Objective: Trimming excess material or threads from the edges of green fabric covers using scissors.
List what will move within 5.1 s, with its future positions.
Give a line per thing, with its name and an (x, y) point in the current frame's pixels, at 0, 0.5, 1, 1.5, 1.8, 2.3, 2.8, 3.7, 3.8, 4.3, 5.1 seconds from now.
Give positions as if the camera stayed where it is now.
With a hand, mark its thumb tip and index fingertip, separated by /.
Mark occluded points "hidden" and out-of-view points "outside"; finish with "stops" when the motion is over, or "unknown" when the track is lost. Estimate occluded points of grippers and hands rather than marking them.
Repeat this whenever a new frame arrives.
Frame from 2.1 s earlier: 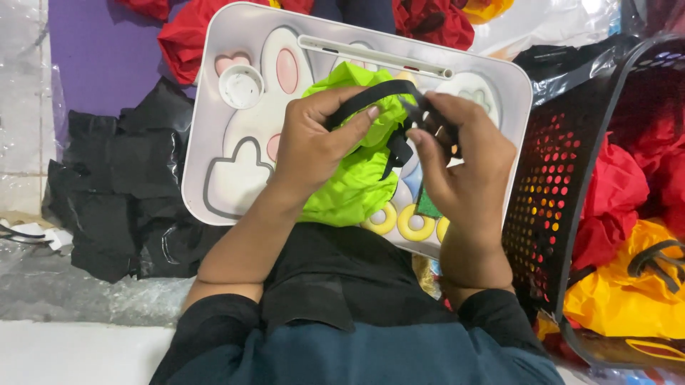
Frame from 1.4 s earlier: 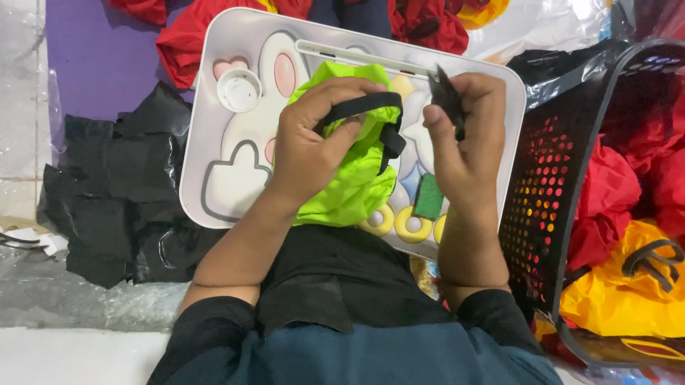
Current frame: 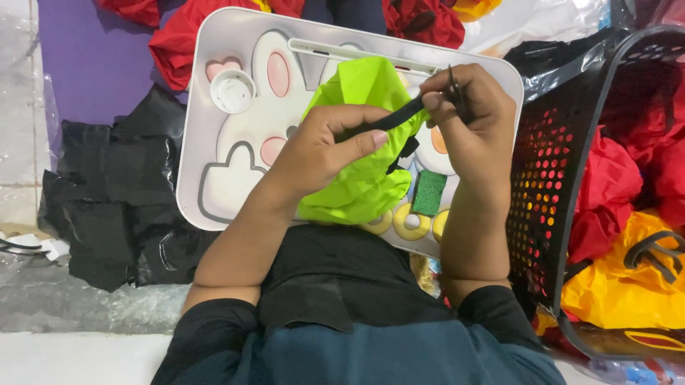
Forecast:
neon green fabric cover with black trim: (359, 148) (353, 147) (352, 146) (357, 147) (355, 149) (365, 151) (373, 153) (362, 80) (365, 78) (354, 109) (335, 106)
black thread snips: (458, 96) (421, 115) (402, 113) (482, 80) (421, 103) (445, 97) (436, 105) (436, 106) (438, 112) (425, 134) (440, 103)
left hand: (380, 142)/(397, 128) (364, 139)/(385, 90) (362, 141)/(381, 93) (339, 144)/(369, 118) (341, 140)/(339, 119) (312, 102)/(309, 93) (336, 103)/(339, 53) (298, 78)/(310, 92) (285, 82)/(299, 95) (246, 97)/(269, 97) (355, 111)/(345, 93)
right hand: (436, 101)/(431, 86) (410, 134)/(424, 97) (396, 121)/(400, 100) (462, 104)/(467, 80) (387, 133)/(408, 104) (434, 121)/(426, 115) (417, 124)/(414, 120) (423, 92)/(443, 92) (426, 100)/(442, 95) (419, 91)/(419, 94) (407, 114)/(404, 103)

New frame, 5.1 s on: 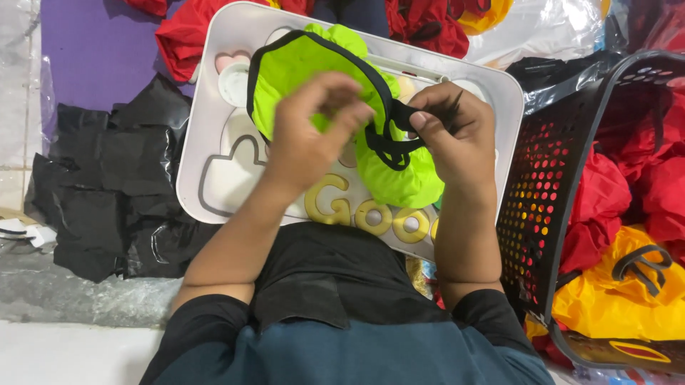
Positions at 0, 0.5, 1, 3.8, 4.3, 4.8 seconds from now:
neon green fabric cover with black trim: (348, 107) (353, 116) (348, 118) (290, 63) (274, 62) (288, 65)
black thread snips: (452, 111) (448, 103) (456, 92) hidden hidden hidden
left hand: (371, 113)/(362, 95) (385, 127)/(387, 111) (379, 121)/(382, 97) (339, 61)/(321, 32) (340, 64)/(320, 40) (368, 80)/(356, 45)
right hand: (419, 119)/(417, 109) (415, 103)/(421, 95) (433, 100)/(446, 83) unknown

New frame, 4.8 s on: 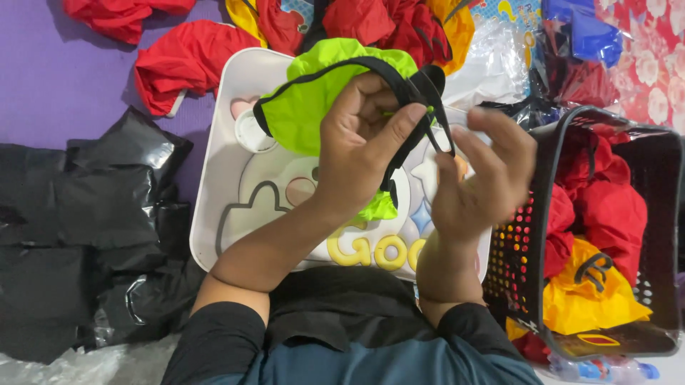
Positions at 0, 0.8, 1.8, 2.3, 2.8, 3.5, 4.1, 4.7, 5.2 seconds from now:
neon green fabric cover with black trim: (340, 105) (385, 122) (397, 115) (399, 114) (399, 113) (400, 117) (400, 117) (406, 116) (405, 122)
left hand: (415, 118)/(404, 89) (411, 108)/(416, 104) (405, 105)/(408, 117) (405, 109)/(410, 121) (406, 111)/(413, 121) (415, 111)/(421, 123) (417, 114)/(423, 127) (418, 116)/(424, 130) (414, 123)/(420, 135)
right hand: (444, 150)/(462, 141) (449, 144)/(471, 115) (446, 142)/(465, 116) (447, 142)/(467, 117) (445, 142)/(467, 117) (449, 149)/(471, 119) (451, 147)/(467, 127) (453, 154)/(475, 130) (454, 152)/(473, 131)

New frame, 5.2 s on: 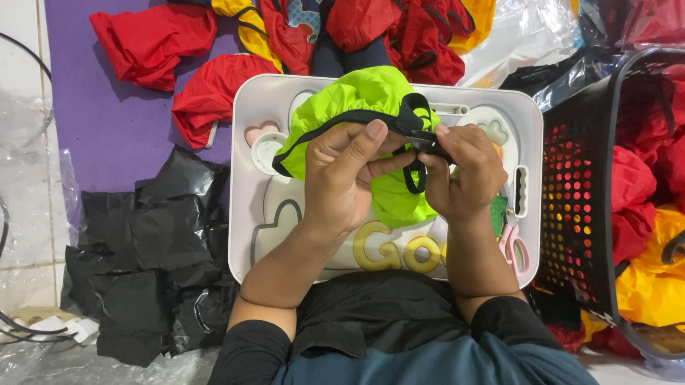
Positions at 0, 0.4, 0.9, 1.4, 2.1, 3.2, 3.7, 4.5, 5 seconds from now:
neon green fabric cover with black trim: (364, 128) (364, 126) (362, 125) (360, 123) (358, 119) (351, 119) (353, 119) (371, 131) (379, 174)
black thread snips: (430, 144) (438, 146) (435, 143) (428, 142) (427, 141) (425, 148) (424, 149) (465, 145) (472, 162)
left hand: (372, 128)/(383, 138) (375, 129)/(387, 138) (379, 131)/(390, 137) (372, 128)/(385, 131) (373, 135)/(384, 126) (392, 145)/(403, 154) (385, 147)/(384, 195) (406, 154)/(421, 134) (383, 181)/(370, 86)
right hand: (416, 151)/(436, 125) (425, 157)/(446, 125) (425, 147)/(440, 124) (415, 152)/(434, 122) (422, 152)/(434, 121) (416, 155)/(431, 129) (416, 157)/(430, 132) (450, 122)/(448, 124) (442, 154)/(433, 156)

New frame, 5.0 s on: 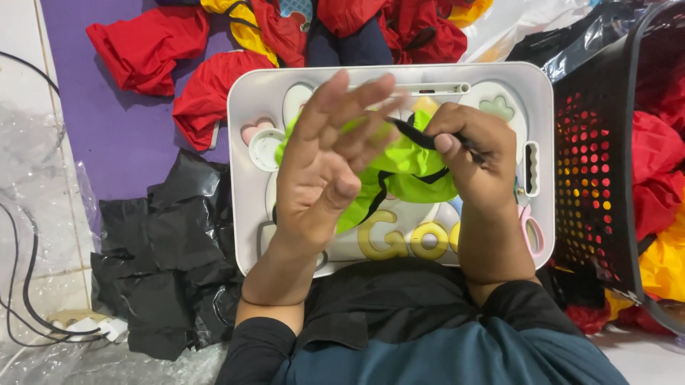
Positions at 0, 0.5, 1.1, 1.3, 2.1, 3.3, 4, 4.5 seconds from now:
neon green fabric cover with black trim: (375, 166) (385, 177) (379, 159) (378, 158) (372, 158) (382, 154) stops
black thread snips: (469, 148) (470, 143) (439, 133) (420, 135) (425, 133) (425, 110) (422, 133) (436, 133)
left hand: (367, 174)/(349, 78) (396, 164)/(407, 150) (383, 149)/(372, 135) (382, 148)/(371, 132) (385, 147)/(387, 121) (401, 140)/(403, 124) (394, 136)/(395, 120) (394, 137)/(396, 121)
right hand: (436, 142)/(429, 144) (436, 137)/(426, 138) (429, 144)/(441, 113) (410, 147)/(422, 117) (415, 141)/(428, 117) (433, 129)/(428, 96) (417, 141)/(425, 112) (427, 143)/(435, 112)

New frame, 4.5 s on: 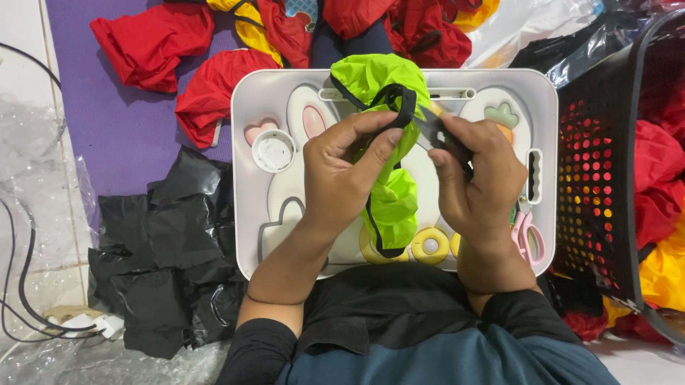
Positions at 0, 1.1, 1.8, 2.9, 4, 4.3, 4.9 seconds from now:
neon green fabric cover with black trim: (387, 152) (386, 160) (379, 165) (389, 165) stops
black thread snips: (441, 135) (421, 133) (427, 136) (433, 135) (453, 135) (432, 139) (453, 151)
left hand: (398, 137)/(401, 122) (390, 143)/(377, 132) (388, 144)/(382, 126) (386, 134)/(399, 121) (361, 125)/(377, 120) (362, 127)/(378, 121) (375, 130)/(392, 115)
right hand: (433, 144)/(441, 113) (426, 141)/(427, 110) (427, 144)/(436, 116) (430, 141)/(440, 115) (447, 142)/(455, 113) (427, 145)/(432, 121) (418, 155)/(421, 135)

